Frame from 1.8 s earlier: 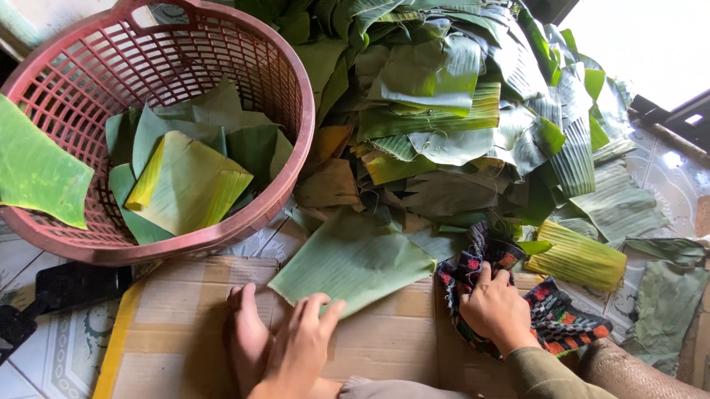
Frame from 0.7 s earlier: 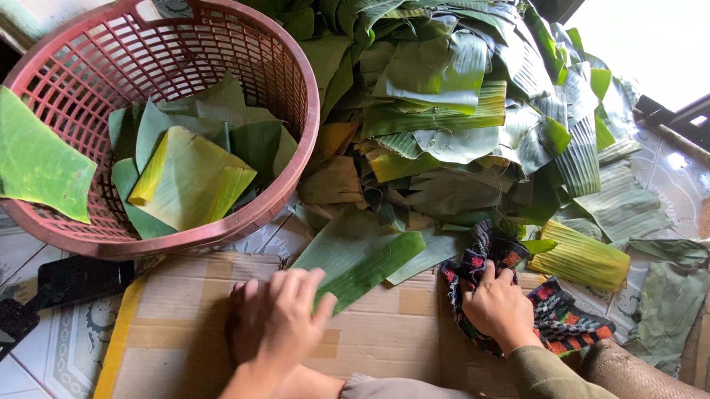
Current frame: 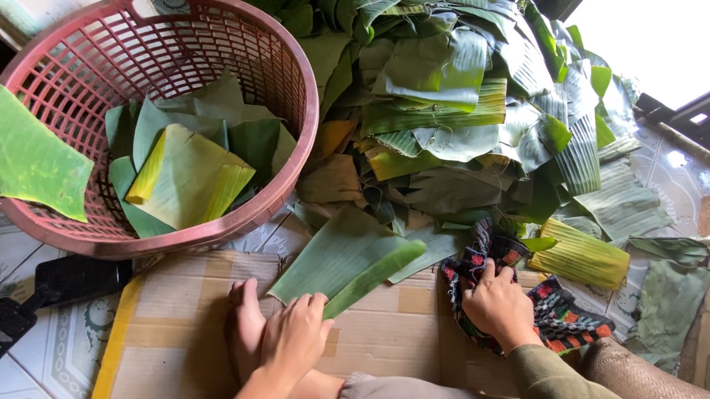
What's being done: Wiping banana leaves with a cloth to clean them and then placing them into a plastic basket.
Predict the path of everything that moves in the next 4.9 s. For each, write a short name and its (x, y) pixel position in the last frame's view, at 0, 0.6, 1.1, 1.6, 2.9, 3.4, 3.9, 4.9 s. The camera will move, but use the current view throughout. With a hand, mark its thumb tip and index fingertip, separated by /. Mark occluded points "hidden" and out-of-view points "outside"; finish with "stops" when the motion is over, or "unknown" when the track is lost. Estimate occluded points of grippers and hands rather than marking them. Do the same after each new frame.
green banana leaf piece: (348, 262) (367, 274) (392, 282) (383, 274) (383, 268) stops
dark checkered cloth: (518, 293) (517, 293) (533, 296) (519, 291) stops
left hand: (326, 321)/(319, 299) (324, 328)/(334, 318) (334, 338)/(339, 329) (336, 357)/(344, 322) (335, 360)/(347, 315) stops

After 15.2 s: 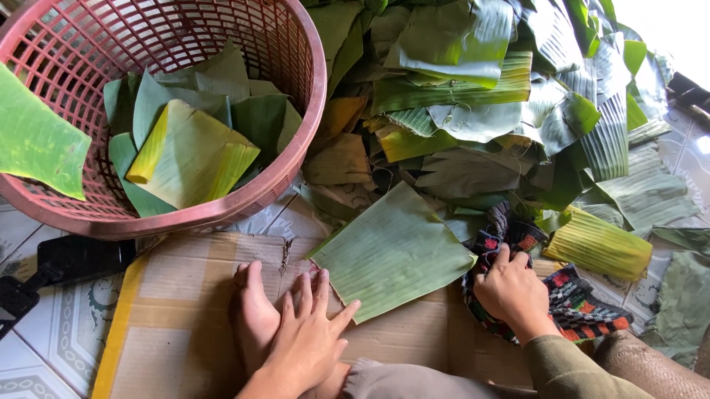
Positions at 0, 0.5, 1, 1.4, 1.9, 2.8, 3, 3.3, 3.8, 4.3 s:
green banana leaf piece: (394, 254) (391, 255) (381, 263) (371, 258) (379, 261) (385, 288) (383, 289) (383, 289) (383, 289) (388, 281)
dark checkered cloth: (534, 278) (547, 239) (390, 260) (450, 249) (526, 292) (525, 290) (529, 294) (528, 284) stops
left hand: (342, 342)/(355, 300) (295, 307)/(290, 278) (313, 315)/(317, 307) (324, 308)/(320, 293) (298, 301)/(291, 285) (315, 292)/(308, 281) (266, 288)/(271, 274) (239, 282)/(251, 274) (246, 266)/(259, 263) (319, 294)/(315, 263)
right hand: (484, 271)/(509, 248) (536, 240)/(573, 229) (365, 279)/(367, 259) (436, 290)/(431, 266) (476, 285)/(510, 262) (482, 279)/(512, 259) (481, 282)/(512, 260) (483, 278)/(511, 259) (486, 269)/(516, 255) (482, 263)/(514, 249)

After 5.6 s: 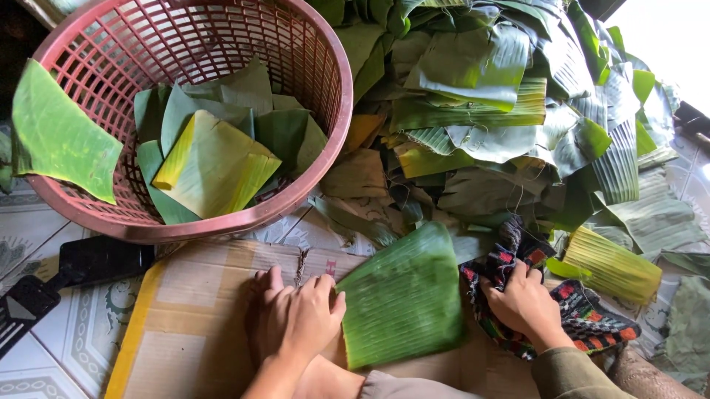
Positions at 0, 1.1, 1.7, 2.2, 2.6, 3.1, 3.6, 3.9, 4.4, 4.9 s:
green banana leaf piece: (402, 299) (405, 296) (408, 298) (408, 298) (408, 298) (416, 299) (411, 297) (411, 297) (409, 294) (407, 294)
left hand: (338, 294)/(331, 288) (345, 297)/(344, 275) (347, 294)/(352, 270) (265, 278)/(274, 274) (295, 297)/(294, 280) (350, 300)/(340, 274) (285, 294)/(277, 275) outside/(371, 387) (360, 302)/(356, 277) outside

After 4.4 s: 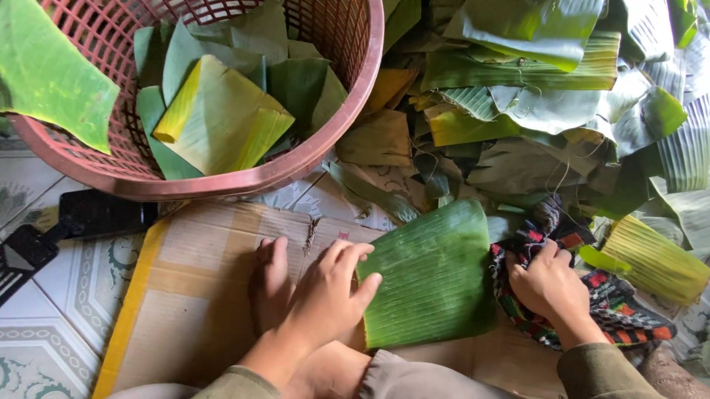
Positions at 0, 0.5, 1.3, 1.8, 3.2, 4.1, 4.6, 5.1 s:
left hand: (375, 282)/(373, 255) outside/(378, 385) (291, 264)/(288, 244) (299, 292)/(306, 280) (283, 246)/(290, 244) (356, 350)/(351, 349) (379, 252)/(378, 236) (314, 275)/(320, 262)

